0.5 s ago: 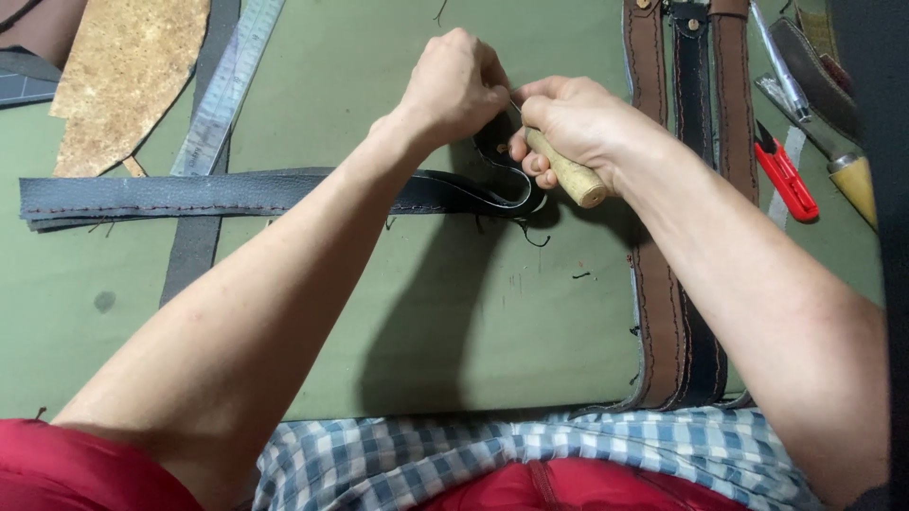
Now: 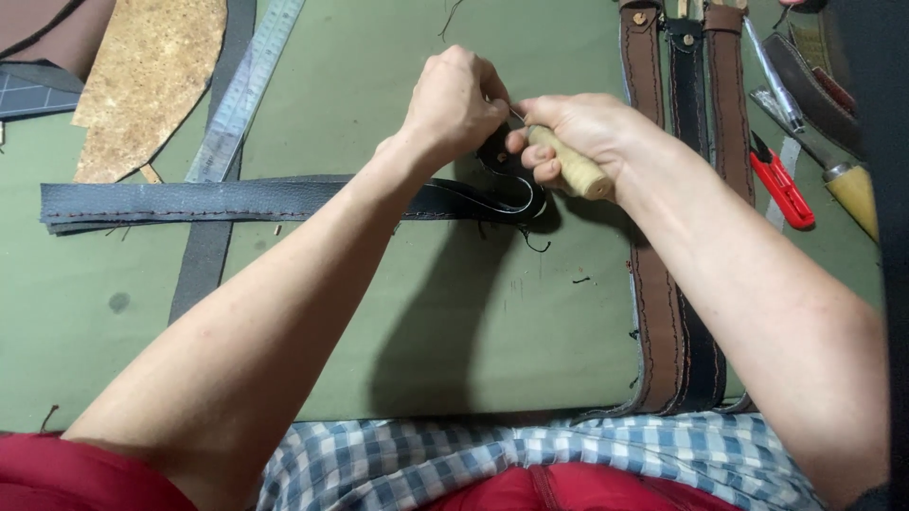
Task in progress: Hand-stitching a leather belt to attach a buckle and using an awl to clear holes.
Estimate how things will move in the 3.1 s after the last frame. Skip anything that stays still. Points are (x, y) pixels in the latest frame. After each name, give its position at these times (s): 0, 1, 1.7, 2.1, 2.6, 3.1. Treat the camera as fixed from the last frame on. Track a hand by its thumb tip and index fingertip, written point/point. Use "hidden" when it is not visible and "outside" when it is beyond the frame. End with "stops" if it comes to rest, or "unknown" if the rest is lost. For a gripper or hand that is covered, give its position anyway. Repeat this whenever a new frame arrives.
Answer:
wooden-handled awl: (567, 160) (568, 153) (562, 156) (574, 142) (559, 156) (563, 168)
right hand: (518, 111)/(517, 114) (518, 106)/(523, 114) (525, 123)/(513, 104) (525, 109)/(525, 111) (522, 121)/(501, 107) (518, 141)/(515, 94)

